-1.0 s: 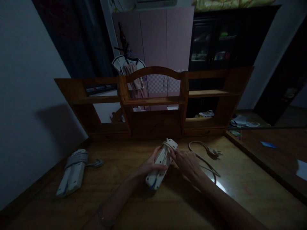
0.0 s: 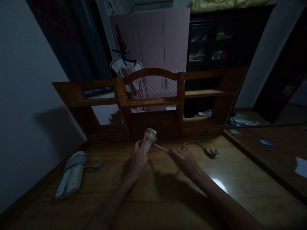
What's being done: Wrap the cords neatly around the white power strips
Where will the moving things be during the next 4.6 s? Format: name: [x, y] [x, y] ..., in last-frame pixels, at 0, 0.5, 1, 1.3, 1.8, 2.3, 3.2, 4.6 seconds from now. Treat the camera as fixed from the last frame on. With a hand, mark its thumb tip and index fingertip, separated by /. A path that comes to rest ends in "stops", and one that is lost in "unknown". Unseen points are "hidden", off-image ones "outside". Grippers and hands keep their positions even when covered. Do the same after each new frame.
white power strip with cord: [147, 144] [155, 152] [171, 168] [167, 161] [161, 152] [148, 150] [159, 152] [173, 173]
left hand: [145, 153]/[145, 134] [150, 161]/[166, 147] [166, 168]/[176, 160] [164, 166]/[171, 157] [160, 159]/[157, 143] [153, 152]/[145, 139] [158, 160]/[158, 139] [168, 176]/[169, 161]
right hand: [170, 153]/[172, 155] [175, 151]/[177, 149] [177, 150]/[181, 150] [175, 146]/[175, 152] [172, 149]/[169, 149] [175, 148]/[174, 149] [171, 160]/[167, 155] [177, 145]/[183, 159]

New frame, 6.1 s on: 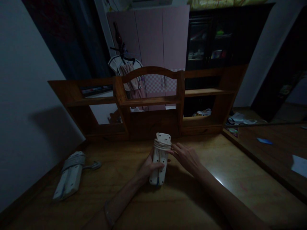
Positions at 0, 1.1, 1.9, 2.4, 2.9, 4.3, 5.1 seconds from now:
white power strip with cord: [160, 158] [160, 158] [160, 158] [160, 157] [156, 153] [153, 151] [152, 151]
left hand: [164, 165]/[161, 147] [165, 163]/[163, 150] [165, 162]/[166, 155] [164, 161]/[166, 157] unknown
right hand: [170, 152]/[172, 149] [171, 151]/[170, 141] [171, 150]/[172, 143] [170, 150]/[172, 143] [174, 150]/[172, 151] [172, 159]/[168, 160] [169, 160]/[167, 159]

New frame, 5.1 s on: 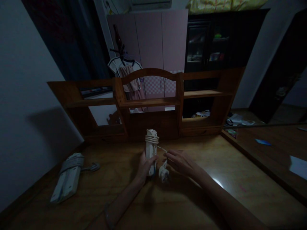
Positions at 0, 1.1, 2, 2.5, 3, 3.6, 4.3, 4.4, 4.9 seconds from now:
white power strip with cord: [151, 152] [160, 162] [170, 170] [172, 172] [174, 176] [172, 172] [170, 168] [170, 168] [169, 166]
left hand: [157, 155]/[154, 150] [158, 165]/[167, 155] [160, 173]/[173, 159] [162, 178]/[174, 159] [166, 178]/[177, 162] [162, 176]/[175, 157] [160, 175]/[173, 155] [160, 175]/[174, 155] [162, 172]/[173, 154]
right hand: [169, 161]/[167, 160] [169, 159]/[170, 156] [174, 161]/[172, 160] [176, 164]/[173, 161] [176, 168]/[173, 162] [172, 161]/[168, 153] [173, 157]/[171, 155] [172, 157]/[171, 155] [173, 156]/[170, 146]

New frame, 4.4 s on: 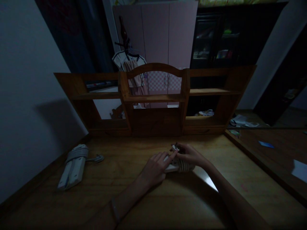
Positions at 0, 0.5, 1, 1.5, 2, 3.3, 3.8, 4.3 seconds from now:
white power strip with cord: [172, 164] [172, 162] [170, 162] [169, 162] [169, 161] [167, 155] [166, 155] [167, 152]
left hand: [163, 170]/[177, 151] [164, 167]/[176, 151] [163, 166]/[175, 150] [164, 166]/[174, 150] [165, 165]/[175, 151] [162, 163]/[168, 144] [162, 163]/[167, 144] [170, 163]/[167, 144]
right hand: [175, 154]/[174, 152] [176, 153]/[173, 142] [174, 154]/[173, 139] [175, 156]/[172, 137] [175, 155]/[173, 137] [182, 139]/[175, 139] [181, 139]/[174, 140] [182, 141]/[175, 133]

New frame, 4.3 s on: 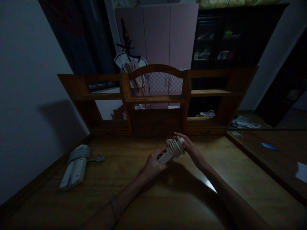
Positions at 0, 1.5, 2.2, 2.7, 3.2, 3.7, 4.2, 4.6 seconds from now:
white power strip with cord: [168, 153] [171, 166] [165, 156] [162, 153] [165, 156] [165, 155] [166, 159] [166, 158]
left hand: [172, 164]/[168, 145] [172, 173]/[176, 165] [165, 156]/[170, 156] [162, 153]/[168, 155] unknown
right hand: [184, 142]/[176, 134] [179, 151]/[177, 143] [177, 149]/[181, 134] [174, 151]/[172, 138] [174, 150]/[171, 139] [173, 149]/[180, 132] [175, 156]/[173, 150] [174, 149]/[171, 148]

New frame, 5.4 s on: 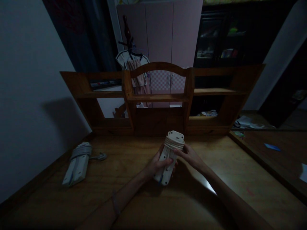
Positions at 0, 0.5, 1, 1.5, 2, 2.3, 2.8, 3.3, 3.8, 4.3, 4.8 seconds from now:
left hand: [172, 160]/[171, 149] [172, 161]/[163, 141] [174, 162]/[165, 138] [174, 162]/[163, 139] [172, 162]/[162, 139] [174, 163]/[163, 138] [174, 163]/[163, 139] [175, 163]/[165, 139] [175, 163]/[166, 139] stops
right hand: [174, 150]/[172, 143] [175, 151]/[172, 144] [179, 145]/[172, 145] [178, 145]/[173, 144] [178, 145]/[174, 142] [178, 145]/[177, 135] [178, 146]/[177, 139] [179, 146]/[177, 139] [178, 145]/[177, 139] [177, 146]/[178, 140] [177, 145]/[180, 140]

